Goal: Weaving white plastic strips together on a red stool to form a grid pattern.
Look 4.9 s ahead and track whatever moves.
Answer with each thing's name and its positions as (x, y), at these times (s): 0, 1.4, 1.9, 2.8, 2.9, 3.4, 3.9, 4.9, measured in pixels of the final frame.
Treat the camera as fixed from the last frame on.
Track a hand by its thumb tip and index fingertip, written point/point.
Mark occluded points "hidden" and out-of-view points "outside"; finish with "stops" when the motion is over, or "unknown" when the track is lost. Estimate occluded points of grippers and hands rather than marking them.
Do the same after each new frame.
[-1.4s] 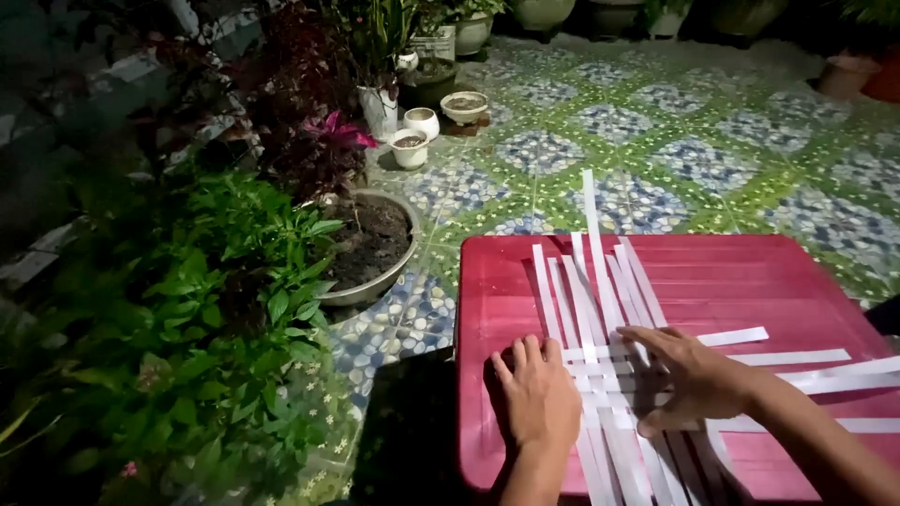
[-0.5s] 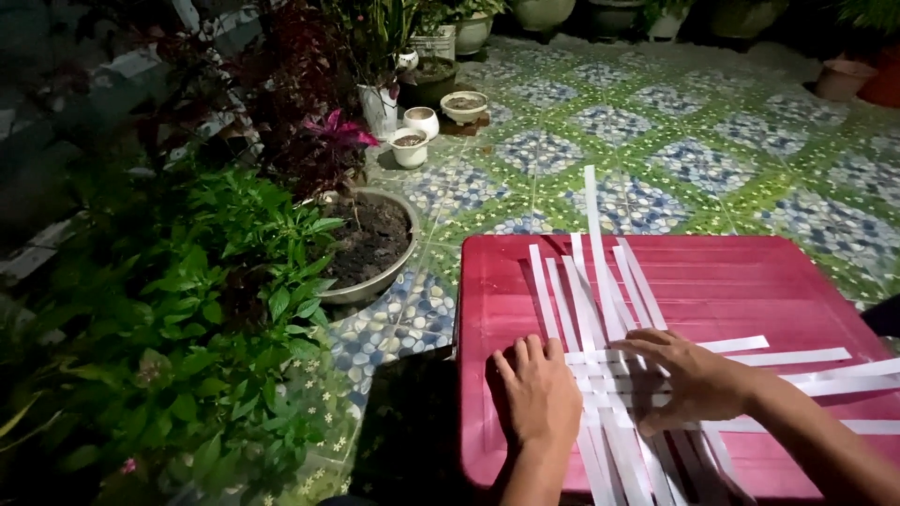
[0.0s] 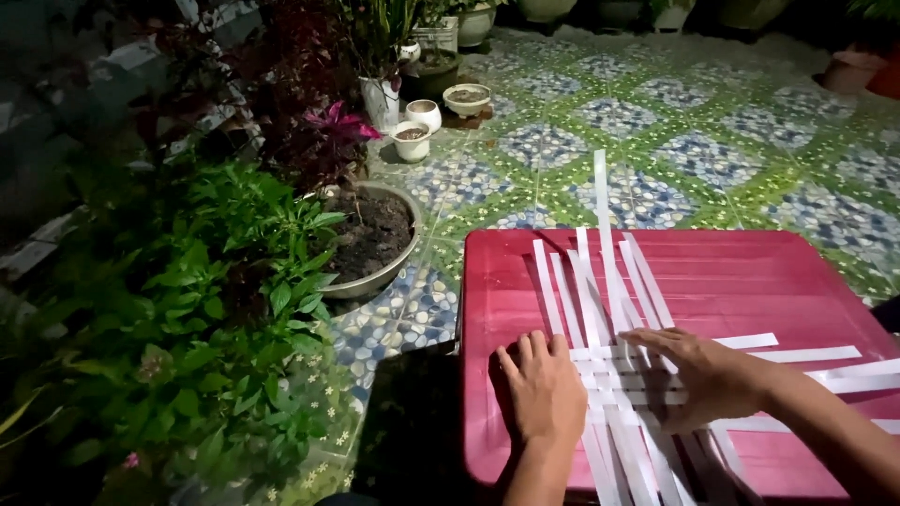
white plastic strip: (551, 308) (576, 334) (562, 347) (562, 347) (559, 360) (558, 359) (554, 360) (571, 324)
left hand: (559, 368)/(558, 349) (590, 412)/(561, 328) (539, 410)/(548, 333) (514, 386)/(524, 349) (521, 389)/(526, 350) (520, 387)/(526, 349) (518, 389)/(523, 349) (573, 365)/(553, 327)
right hand: (662, 429)/(625, 333) (663, 423)/(622, 351) (577, 441)/(559, 338) outside/(514, 472) (531, 497)/(512, 487) (564, 502)/(551, 466) (593, 493)/(576, 480) outside/(585, 494)

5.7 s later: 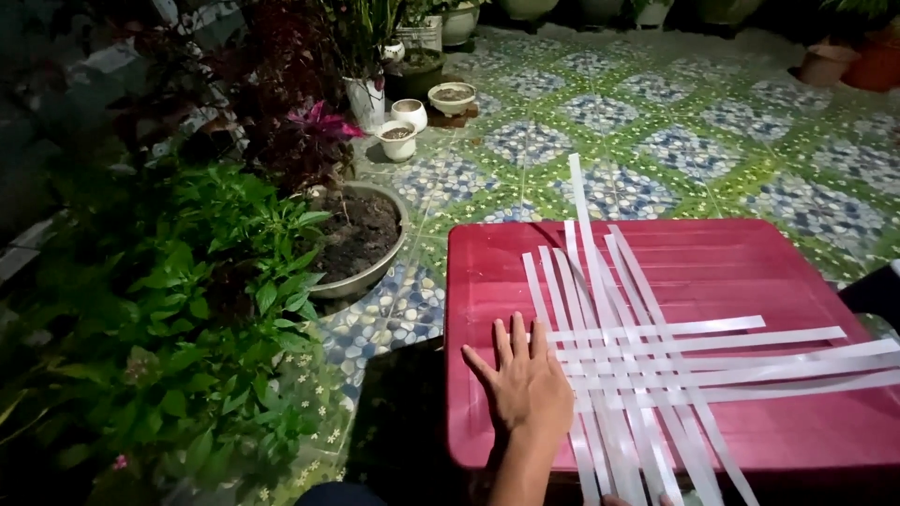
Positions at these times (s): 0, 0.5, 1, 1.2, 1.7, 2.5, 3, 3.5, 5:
woven grid of white plastic strips: (619, 367) (617, 372) (612, 367) (616, 369) (615, 366) (612, 375) (611, 381) stops
left hand: (550, 355)/(540, 320) (548, 374)/(538, 321) (552, 354)/(537, 319) (553, 356)/(538, 320) (556, 361)/(543, 319) (549, 363)/(544, 337) (545, 374)/(544, 343) (546, 373)/(547, 348) (551, 370)/(547, 343)

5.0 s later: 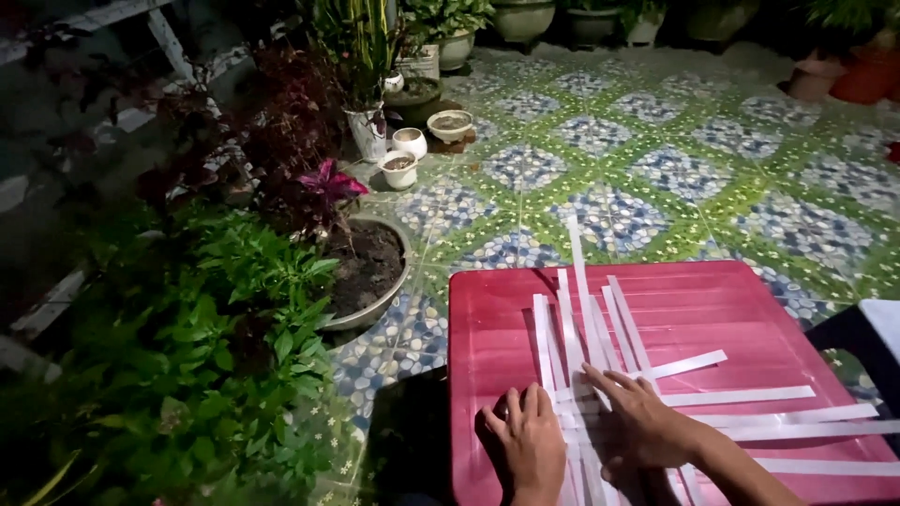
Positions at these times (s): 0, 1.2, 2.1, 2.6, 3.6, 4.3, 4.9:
right hand: (613, 473)/(586, 364) (634, 479)/(609, 365) (637, 472)/(614, 368) (646, 473)/(616, 399) (664, 476)/(646, 387) (668, 479)/(656, 371) (667, 479)/(636, 384)

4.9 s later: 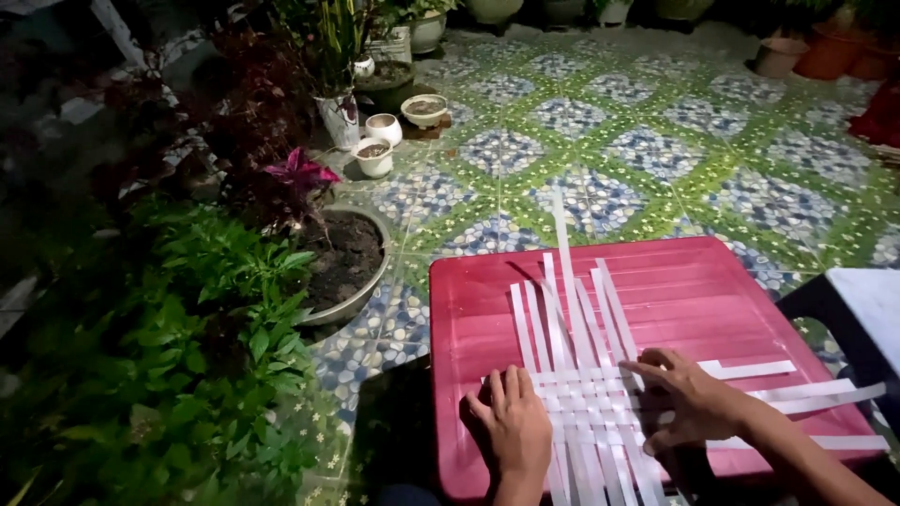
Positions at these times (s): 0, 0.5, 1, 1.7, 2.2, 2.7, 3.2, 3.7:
right hand: (651, 453)/(618, 362) (649, 449)/(613, 365) (645, 458)/(612, 358) (628, 464)/(603, 357) (644, 461)/(611, 358) (654, 447)/(619, 344) (673, 434)/(624, 353) (659, 462)/(622, 361)

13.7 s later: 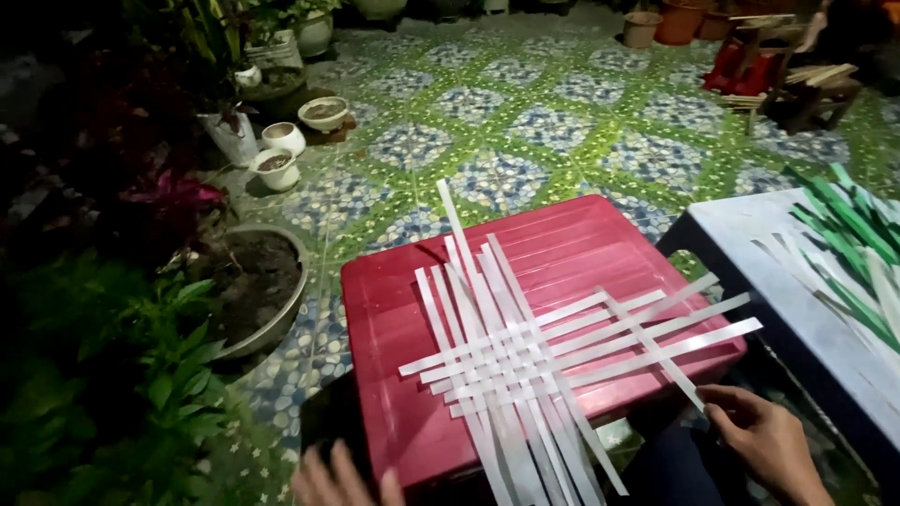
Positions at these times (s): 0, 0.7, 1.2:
white plastic strip: (655, 350) (589, 348) (573, 343)
right hand: (713, 411)/(700, 397) (640, 410)/(633, 397) (614, 403)/(612, 391)

